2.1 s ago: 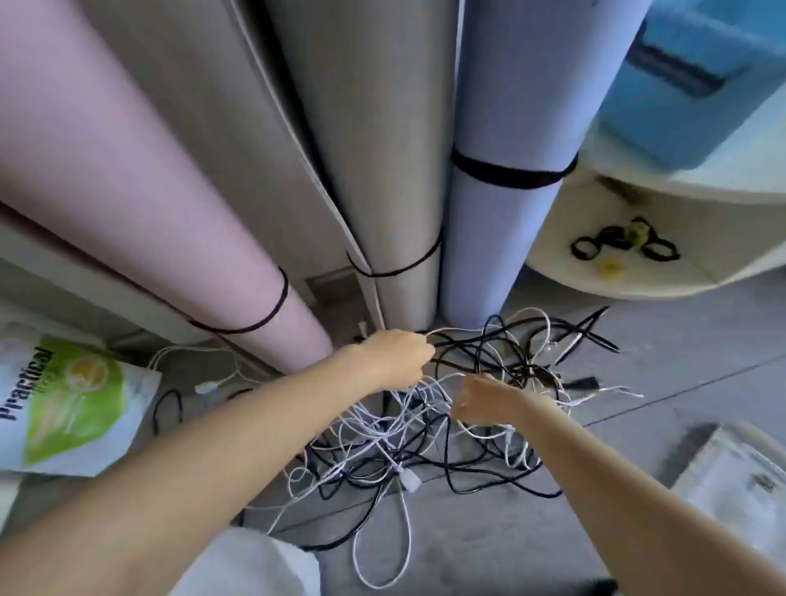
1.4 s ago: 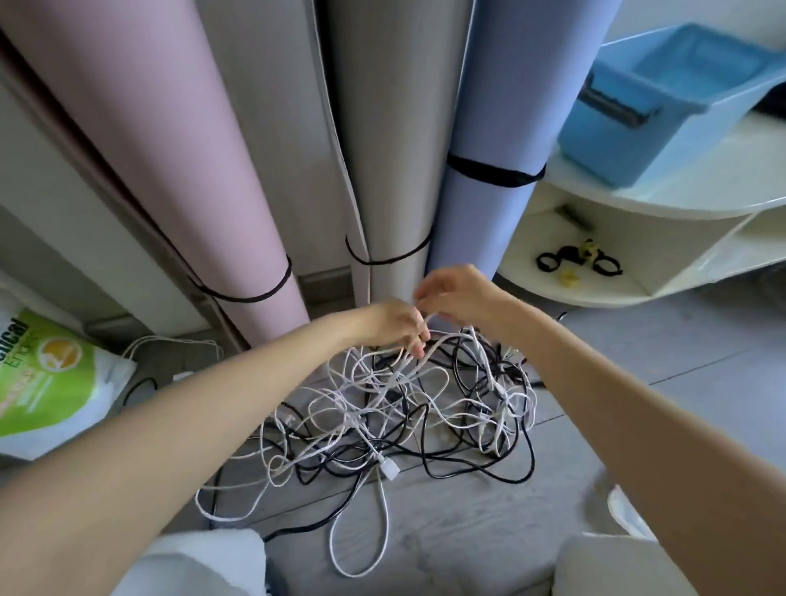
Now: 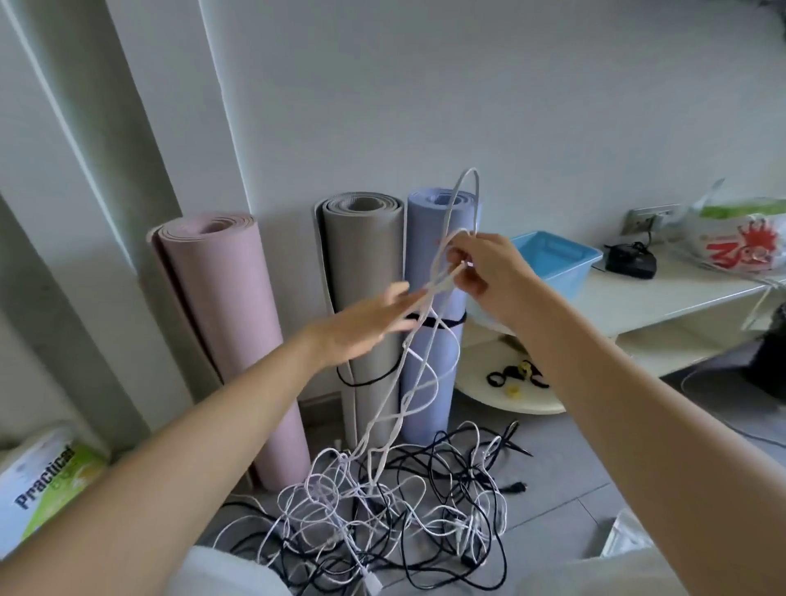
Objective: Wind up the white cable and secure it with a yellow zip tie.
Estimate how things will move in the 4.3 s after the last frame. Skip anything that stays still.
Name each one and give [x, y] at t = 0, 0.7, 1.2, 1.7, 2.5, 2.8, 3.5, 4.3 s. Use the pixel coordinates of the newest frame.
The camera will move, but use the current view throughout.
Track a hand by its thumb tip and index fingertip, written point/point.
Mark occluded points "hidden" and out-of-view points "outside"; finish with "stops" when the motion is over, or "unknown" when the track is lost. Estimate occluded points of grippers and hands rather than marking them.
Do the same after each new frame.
white power cable: [424, 317] [426, 399] [435, 325] [441, 328] [423, 377] [432, 350] [413, 361] [415, 375]
left hand: [445, 296]/[431, 299] [426, 368]/[417, 383] [377, 385]/[378, 398] [451, 332]/[453, 333] [429, 333]/[431, 347] [432, 358]/[431, 371] [448, 308]/[448, 313] [413, 269]/[428, 274]
right hand: [450, 245]/[445, 247] [426, 399]/[413, 344] [517, 274]/[507, 283] [448, 334]/[443, 333] [424, 337]/[415, 311] [462, 278]/[453, 294] [425, 322]/[425, 317] [494, 330]/[470, 329]

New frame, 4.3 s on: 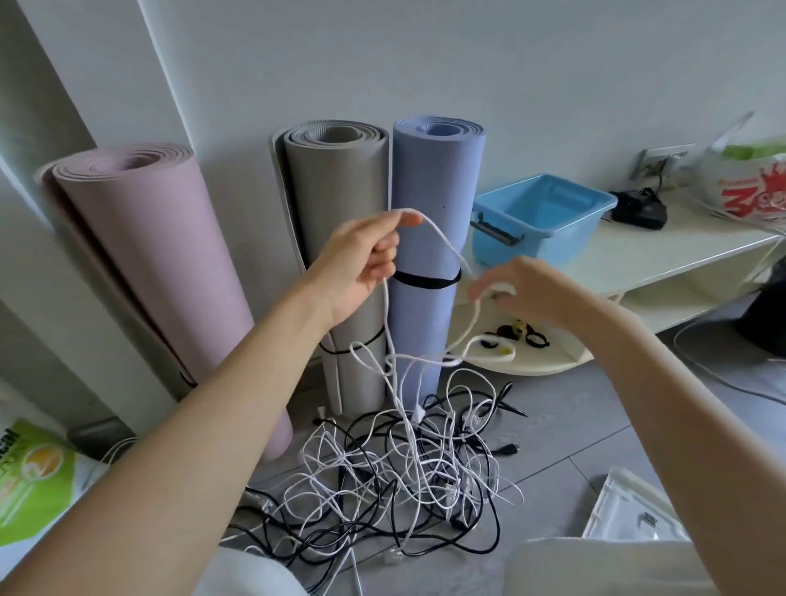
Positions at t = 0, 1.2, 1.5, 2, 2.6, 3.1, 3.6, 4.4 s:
white power cable: [405, 350] [324, 337] [375, 339] [393, 354] [388, 340] [442, 350] [404, 274] [433, 323]
left hand: [401, 218]/[421, 225] [324, 233]/[316, 252] [401, 245]/[431, 274] [428, 269]/[448, 314] [378, 224]/[399, 225] [426, 354]/[460, 387] [356, 329]/[370, 338] [447, 301]/[468, 336]
right hand: [499, 294]/[470, 293] [468, 302]/[479, 322] [447, 305]/[440, 324] [418, 283]/[421, 279] [387, 319]/[369, 348] [447, 322]/[468, 343] [455, 264]/[434, 265] [424, 371]/[473, 372]

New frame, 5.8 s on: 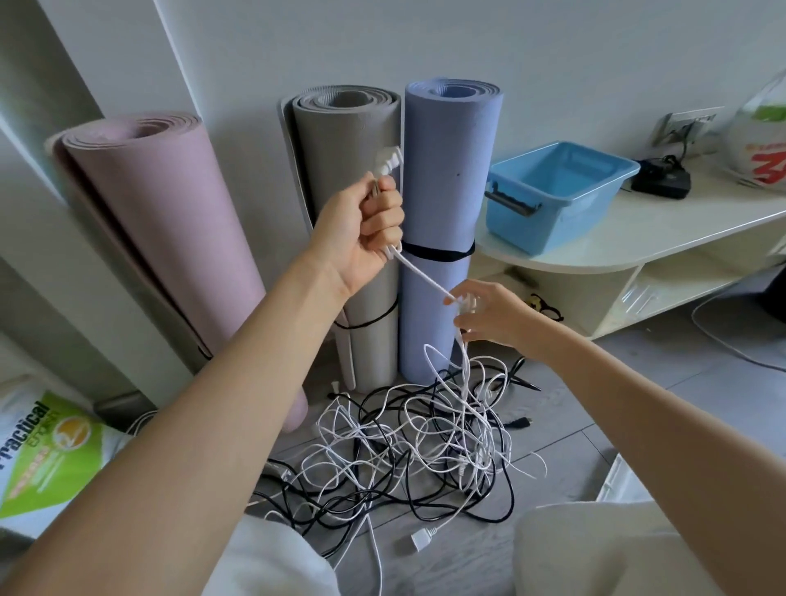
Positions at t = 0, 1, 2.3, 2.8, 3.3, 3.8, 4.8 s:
white power cable: [452, 301] [418, 325] [464, 317] [407, 336] [442, 347] [428, 274] [463, 312]
left hand: [380, 175]/[383, 187] [380, 160]/[395, 178] [349, 251]/[363, 267] [360, 181]/[392, 173] [433, 357]/[440, 396] [363, 256]/[364, 265] [467, 298]/[485, 331]
right hand: [455, 321]/[443, 310] [396, 306]/[392, 330] [470, 217]/[482, 228] [414, 349]/[438, 386] [482, 325]/[502, 328] [469, 292]/[495, 310] [475, 316]/[479, 319]

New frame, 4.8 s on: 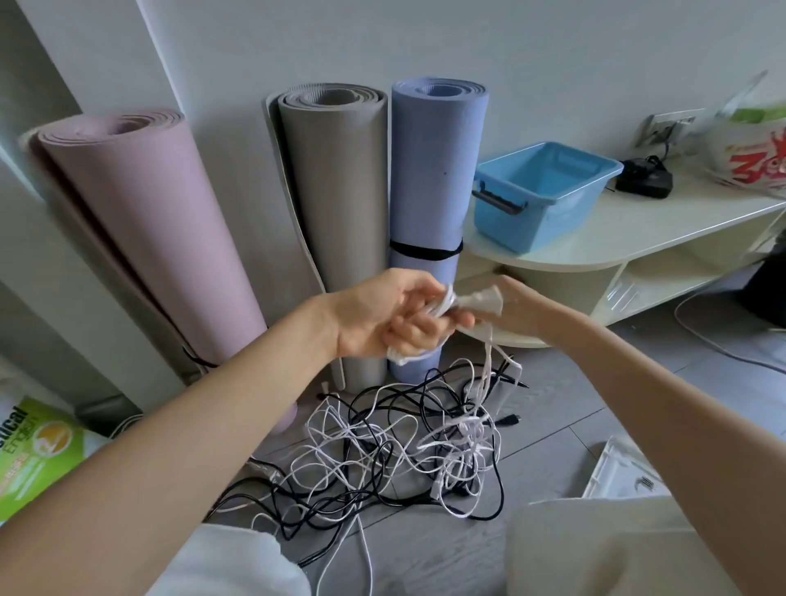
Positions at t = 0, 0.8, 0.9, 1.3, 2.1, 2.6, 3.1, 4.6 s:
white power cable: [448, 310] [419, 265] [412, 253] [450, 275] [418, 257] [431, 303] [386, 268] [395, 316]
left hand: [452, 295]/[470, 328] [354, 283]/[368, 292] [348, 261]/[359, 261] [391, 176]/[410, 194] [377, 239]/[394, 253] [436, 238]/[450, 269] [364, 180]/[395, 190] [349, 205]/[360, 215]
right hand: [462, 314]/[465, 317] [463, 258]/[465, 263] [469, 250]/[477, 263] [465, 324]/[489, 340] [415, 258]/[409, 282] [398, 330]/[436, 332] [422, 296]/[455, 318] [396, 314]/[381, 329]

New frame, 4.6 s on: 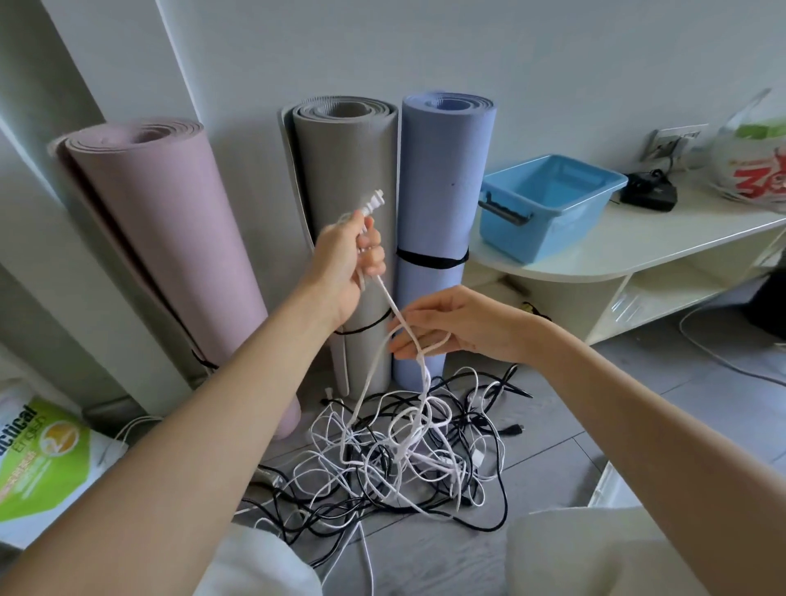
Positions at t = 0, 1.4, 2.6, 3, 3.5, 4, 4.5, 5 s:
white power cable: [403, 322] [399, 291] [429, 291] [389, 305] [392, 284] [390, 298] [381, 285] [374, 276]
left hand: [361, 214]/[371, 223] [295, 262]/[312, 294] [437, 240]/[424, 282] [318, 225]/[330, 234] [378, 174]/[389, 209] [419, 243]/[406, 300] [368, 253]/[369, 279] [360, 191]/[365, 201]
right hand: [404, 320]/[389, 335] [543, 246]/[527, 251] [455, 293]/[468, 306] [431, 329]/[437, 351] [473, 353]/[471, 339] [422, 299]/[416, 290] [435, 249]/[426, 264] [412, 323]/[462, 337]

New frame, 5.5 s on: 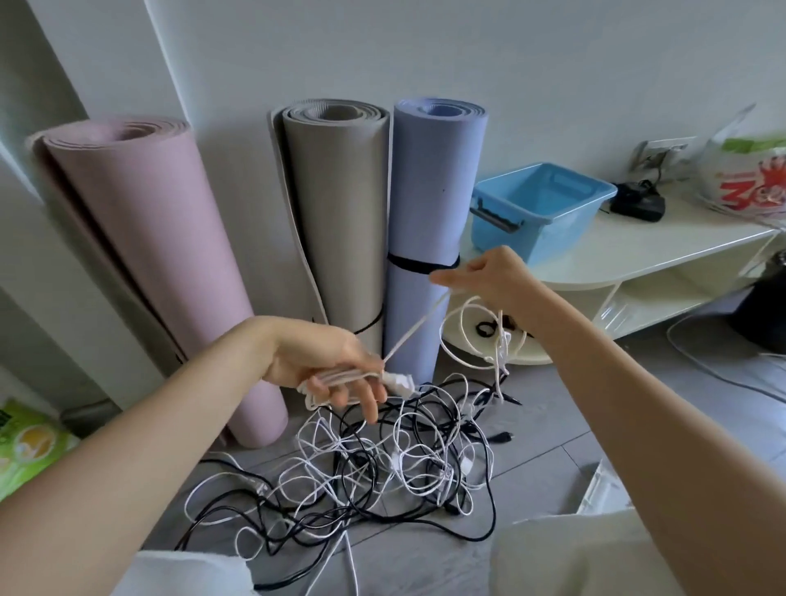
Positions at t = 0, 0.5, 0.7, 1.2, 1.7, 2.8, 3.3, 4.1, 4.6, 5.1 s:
white power cable: [387, 362] [349, 264] [357, 281] [417, 346] [369, 342] [351, 284] [293, 307] [287, 177] [373, 221] [398, 356]
left hand: [385, 365]/[375, 397] [316, 248]/[339, 243] [321, 212]/[351, 197] [429, 330]/[404, 377] [370, 340]/[371, 364] [278, 235]/[287, 238] [283, 229]/[290, 242] [240, 110]/[231, 107] [358, 145]/[365, 152] [422, 328]/[412, 359]
right hand: [428, 277]/[483, 275] [407, 287]/[384, 295] [380, 336]/[392, 379] [427, 340]/[469, 331] [436, 294]/[473, 296] [415, 278]/[409, 299] [444, 322]/[440, 300] [457, 370]/[469, 389] [369, 293]/[391, 338] [424, 320]/[437, 332]

